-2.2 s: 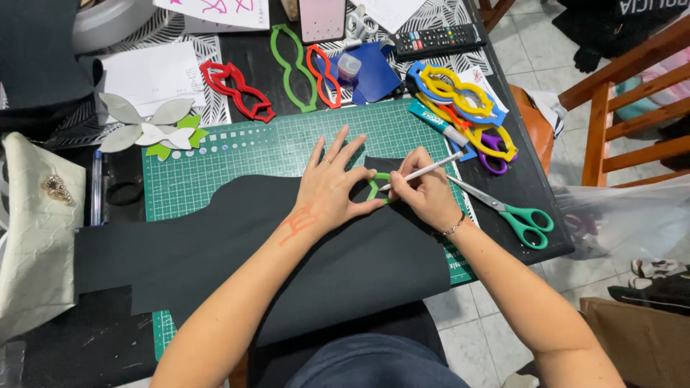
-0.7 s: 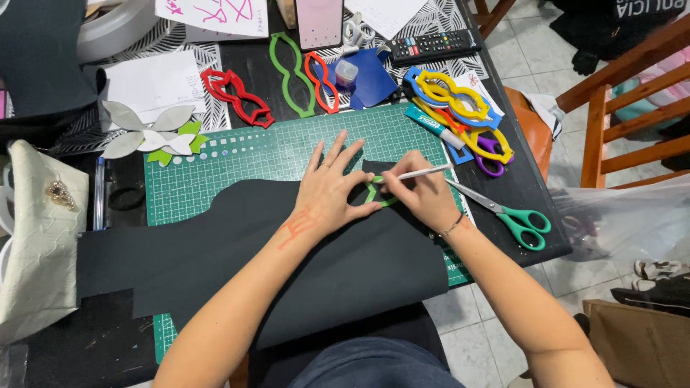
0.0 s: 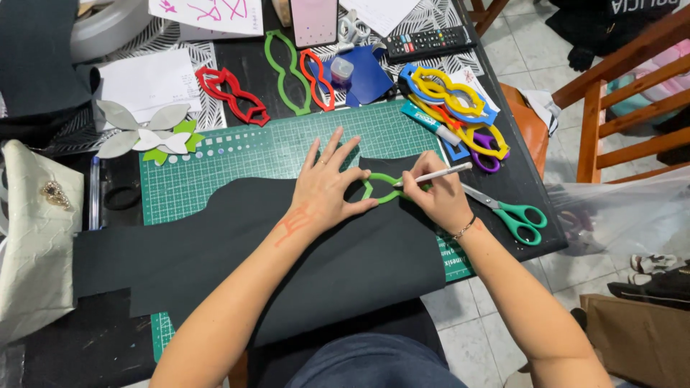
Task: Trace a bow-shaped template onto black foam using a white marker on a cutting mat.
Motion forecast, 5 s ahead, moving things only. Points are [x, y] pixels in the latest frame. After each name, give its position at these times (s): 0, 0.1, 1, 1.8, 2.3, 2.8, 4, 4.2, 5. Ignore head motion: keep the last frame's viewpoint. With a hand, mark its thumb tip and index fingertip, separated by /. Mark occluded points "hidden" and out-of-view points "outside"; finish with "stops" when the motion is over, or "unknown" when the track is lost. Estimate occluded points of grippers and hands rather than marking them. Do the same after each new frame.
white marker pen: [434, 175] [435, 175] [460, 156] [457, 162] [459, 164] [460, 173] [438, 170] [451, 174] [440, 173]
right hand: [401, 173]/[415, 181] [401, 173]/[416, 180] [427, 159]/[439, 166] [431, 161]/[442, 169] [427, 166]/[439, 174] [429, 172]/[442, 181] [407, 172]/[423, 180] [422, 175]/[436, 184] [411, 174]/[425, 181]

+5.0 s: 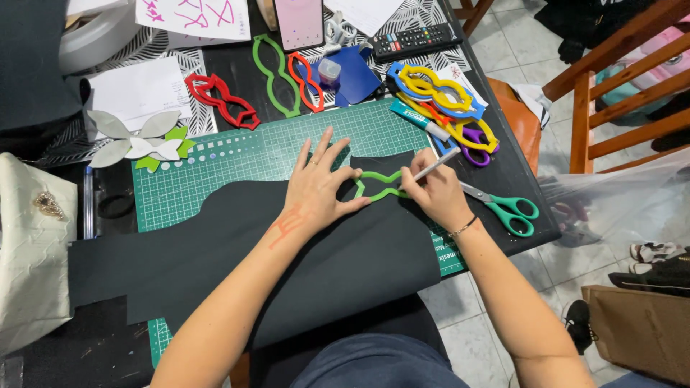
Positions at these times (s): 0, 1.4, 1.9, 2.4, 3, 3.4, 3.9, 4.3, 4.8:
white marker pen: [430, 168] [396, 167] [397, 166] [404, 161] [398, 165] [400, 160] [461, 140] [453, 152] [449, 155]
right hand: [402, 170]/[416, 177] [363, 183]/[378, 181] [365, 184]/[379, 181] [375, 177]/[390, 177] [367, 174]/[382, 179] [369, 166]/[382, 172] [430, 148]/[440, 141] [425, 157]/[437, 160] [421, 162]/[432, 166]

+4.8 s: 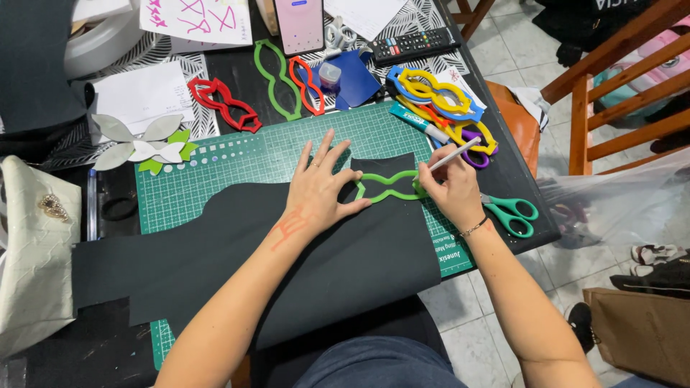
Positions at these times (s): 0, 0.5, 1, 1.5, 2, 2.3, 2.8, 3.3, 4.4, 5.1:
white marker pen: [448, 157] [446, 161] [441, 192] [452, 224] [452, 229] [445, 163] [365, 105] [298, 100] [455, 208] [397, 185]
green bow template with notched ends: [388, 186] [388, 186] [391, 192] [400, 230] [402, 230] [395, 156] [343, 119] stops
green bow template with two rounded loops: [277, 80] [277, 80] [277, 80] [277, 80] [277, 80] [277, 80] [277, 80] [271, 80] [378, 208] [316, 200]
left hand: [371, 203]/[359, 174] [370, 203]/[359, 174] [374, 209]/[364, 178] [323, 153]/[328, 163] [323, 152]/[320, 164] [324, 155]/[314, 179] [350, 183]/[329, 201] [349, 185]/[330, 200] [324, 162]/[321, 166] [288, 230]/[272, 189]
right hand: [420, 164]/[431, 168] [416, 169]/[427, 174] [408, 206]/[413, 166] [420, 246]/[421, 212] [418, 246]/[423, 214] [407, 174]/[417, 139] [347, 100]/[332, 89] [287, 114]/[293, 114] [418, 218]/[417, 190] [367, 200]/[367, 182]

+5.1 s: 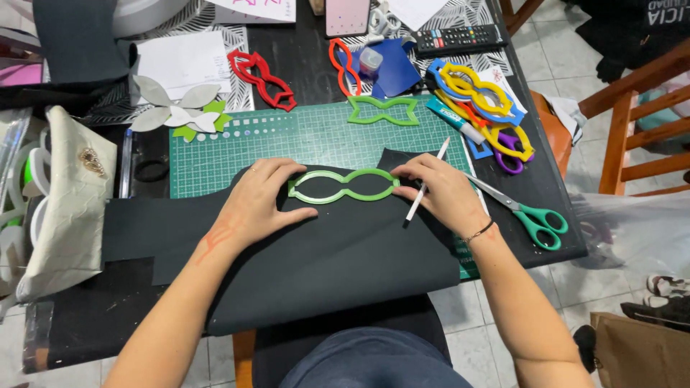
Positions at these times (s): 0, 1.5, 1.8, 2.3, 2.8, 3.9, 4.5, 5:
white marker pen: [427, 181] [422, 179] [422, 180] [423, 181] [422, 181] [422, 181] [348, 137] [325, 155]
green bow template with two rounded loops: [345, 185] [337, 179] stops
left hand: [313, 212]/[304, 169] [302, 192]/[297, 163] [302, 193]/[298, 164] [302, 193]/[297, 165] [306, 193]/[297, 165] stops
right hand: [394, 192]/[397, 174] [387, 191]/[390, 175] [388, 192]/[391, 178] [389, 194]/[392, 178] [389, 194]/[391, 178] [388, 195]/[392, 179] [324, 151]/[331, 141] [298, 160]/[313, 158]

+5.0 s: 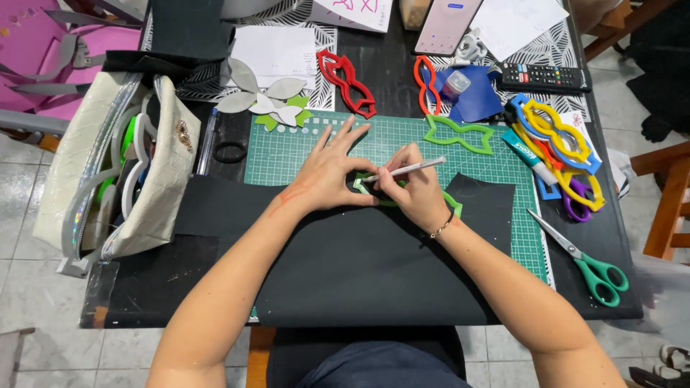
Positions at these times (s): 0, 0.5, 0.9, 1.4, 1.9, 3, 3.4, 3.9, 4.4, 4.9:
white marker pen: [404, 169] [399, 175] [401, 171] [402, 171] [407, 172] [427, 164] [428, 169] [447, 171] [446, 173] [431, 152]
right hand: [377, 169]/[390, 170] [373, 174]/[388, 176] [373, 174]/[388, 174] [374, 171]/[389, 173] [383, 172]/[395, 176] [404, 175]/[416, 174] [398, 178]/[411, 179] [422, 172]/[432, 179] [420, 173]/[430, 181] [399, 167]/[407, 155]

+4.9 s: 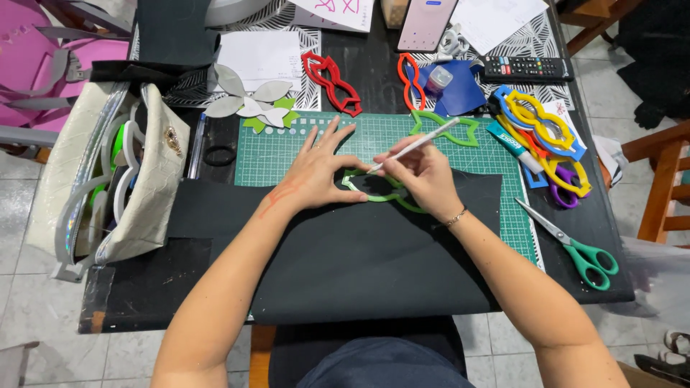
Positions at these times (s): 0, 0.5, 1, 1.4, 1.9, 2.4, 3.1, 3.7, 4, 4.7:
white marker pen: [414, 145] [392, 160] [405, 166] [401, 161] [413, 167] [434, 179] [437, 174] [466, 198] [459, 199] [486, 202]
left hand: [367, 204]/[368, 172] [364, 203]/[365, 175] [364, 204]/[367, 173] [365, 203]/[366, 173] [366, 203]/[368, 172] [366, 204]/[368, 172] [366, 204]/[368, 173] [366, 204]/[367, 173] [368, 203]/[368, 172] [415, 214]/[419, 184]
right hand: [384, 162]/[391, 150] [358, 169]/[375, 166] [378, 166]/[392, 170] [373, 165]/[385, 167] [384, 168]/[397, 171] [397, 181]/[413, 187] [406, 175]/[420, 183] [435, 201]/[437, 177] [429, 210]/[436, 188] [459, 181]/[447, 169]

